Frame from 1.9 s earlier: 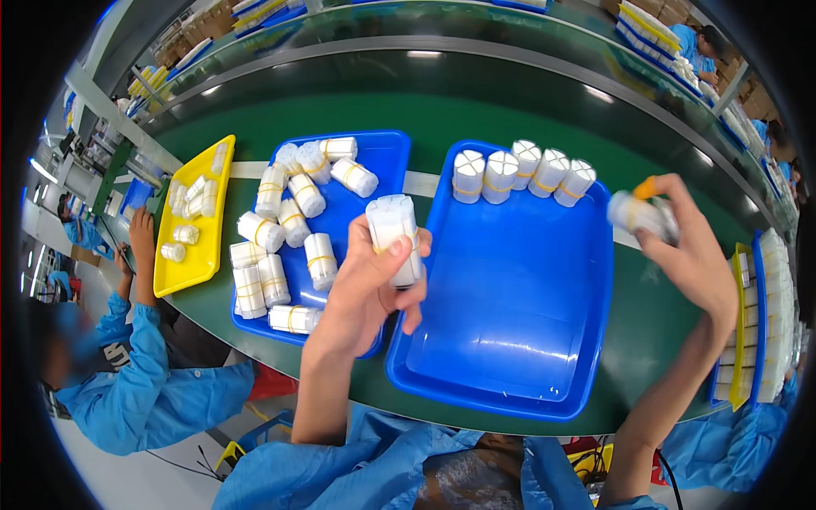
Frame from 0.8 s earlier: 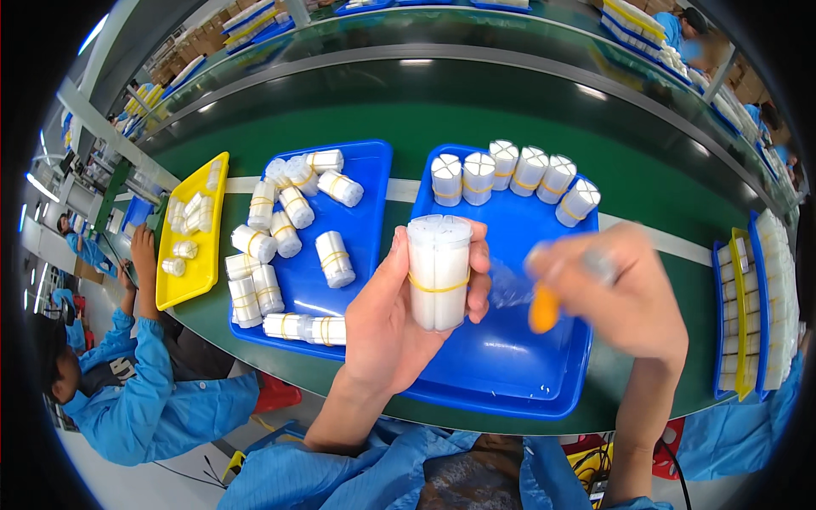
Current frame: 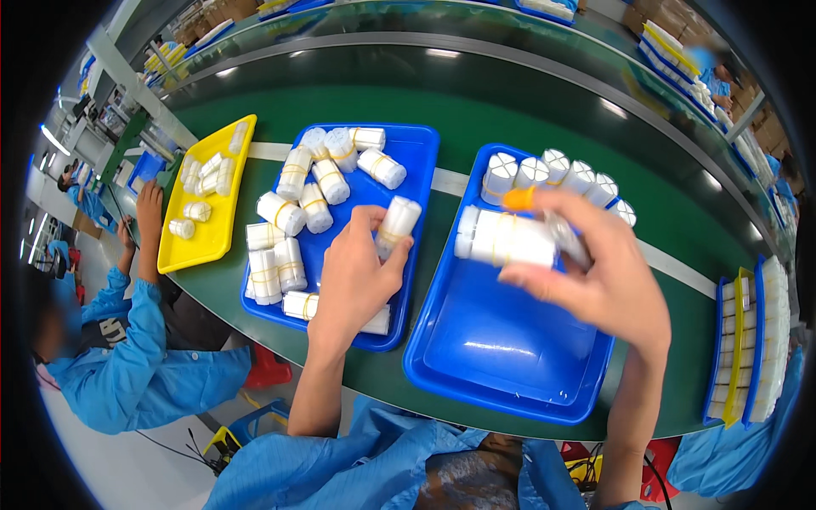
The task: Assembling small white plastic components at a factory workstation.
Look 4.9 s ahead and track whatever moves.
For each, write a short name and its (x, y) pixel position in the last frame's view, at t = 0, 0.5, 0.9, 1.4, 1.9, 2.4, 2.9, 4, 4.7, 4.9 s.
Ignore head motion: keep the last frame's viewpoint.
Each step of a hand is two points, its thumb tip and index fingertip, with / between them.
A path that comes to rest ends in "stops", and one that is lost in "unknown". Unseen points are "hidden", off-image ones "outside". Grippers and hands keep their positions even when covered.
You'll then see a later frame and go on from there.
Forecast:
rubber-banded bundle of white plastic parts: (505, 238) (517, 204) stops
rubber-banded bundle of white plastic parts: (396, 226) (428, 213) (460, 237) (493, 261) (535, 322) (538, 326) (518, 314) (519, 336) (459, 290) (474, 283)
plastic-wrapped metal hand tool: (567, 240) (544, 197) (541, 233) (669, 228) (657, 294) (671, 315) (639, 264) (642, 270) (513, 331) (530, 329)
left hand: (411, 239)/(385, 221) (448, 233)/(422, 190) (467, 223)/(448, 204) (495, 247)/(499, 207) (568, 335)/(561, 266) (576, 332)/(559, 263) (556, 315)/(532, 241) (507, 277)/(537, 266) (393, 223)/(440, 195) (362, 221)/(405, 227)
right hand: (521, 278)/(529, 212) (519, 219)/(543, 171) (518, 241)/(517, 205) (669, 187)/(638, 252) (723, 229)/(695, 291) (741, 262)/(700, 323) (689, 185)/(675, 256) (686, 181)/(670, 262) (467, 344)/(490, 258) (484, 338)/(510, 252)

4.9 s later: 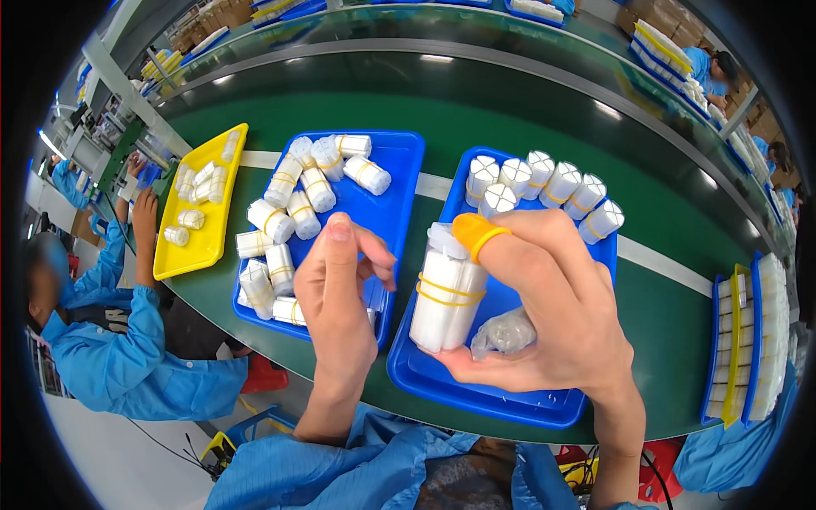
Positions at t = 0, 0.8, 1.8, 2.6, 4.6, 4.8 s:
rubber-banded bundle of white plastic parts: (449, 288) (445, 285) (447, 273) (521, 324) (442, 277) (442, 283)
plastic-wrapped metal hand tool: (505, 334) (583, 299) (509, 260) (632, 282) (511, 269) (499, 289)
left hand: (337, 229)/(381, 234) (438, 253)/(476, 208) (412, 212)/(466, 221) (486, 262)/(546, 307) (442, 332)/(470, 231) (373, 244)/(411, 133)
right hand: (461, 343)/(480, 256) (537, 312)/(540, 280) (433, 328)/(452, 255) (684, 202)/(652, 263) (452, 304)/(449, 233) (449, 302)/(450, 239)

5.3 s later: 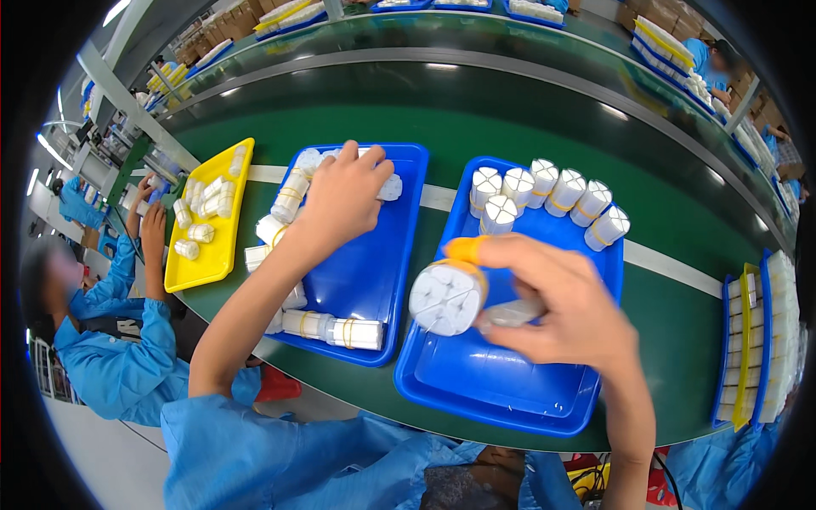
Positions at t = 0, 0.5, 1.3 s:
rubber-banded bundle of white plastic parts: (449, 296) (536, 222) (533, 218)
rubber-banded bundle of white plastic parts: (381, 184) (392, 250) (481, 286)
plastic-wrapped metal hand tool: (513, 312) (559, 222) (557, 279)
left hand: (369, 200)/(381, 173) (415, 270)/(370, 242) (488, 327)/(437, 224)
right hand: (487, 319)/(478, 257) (538, 243)/(551, 209) (508, 308)/(496, 260)

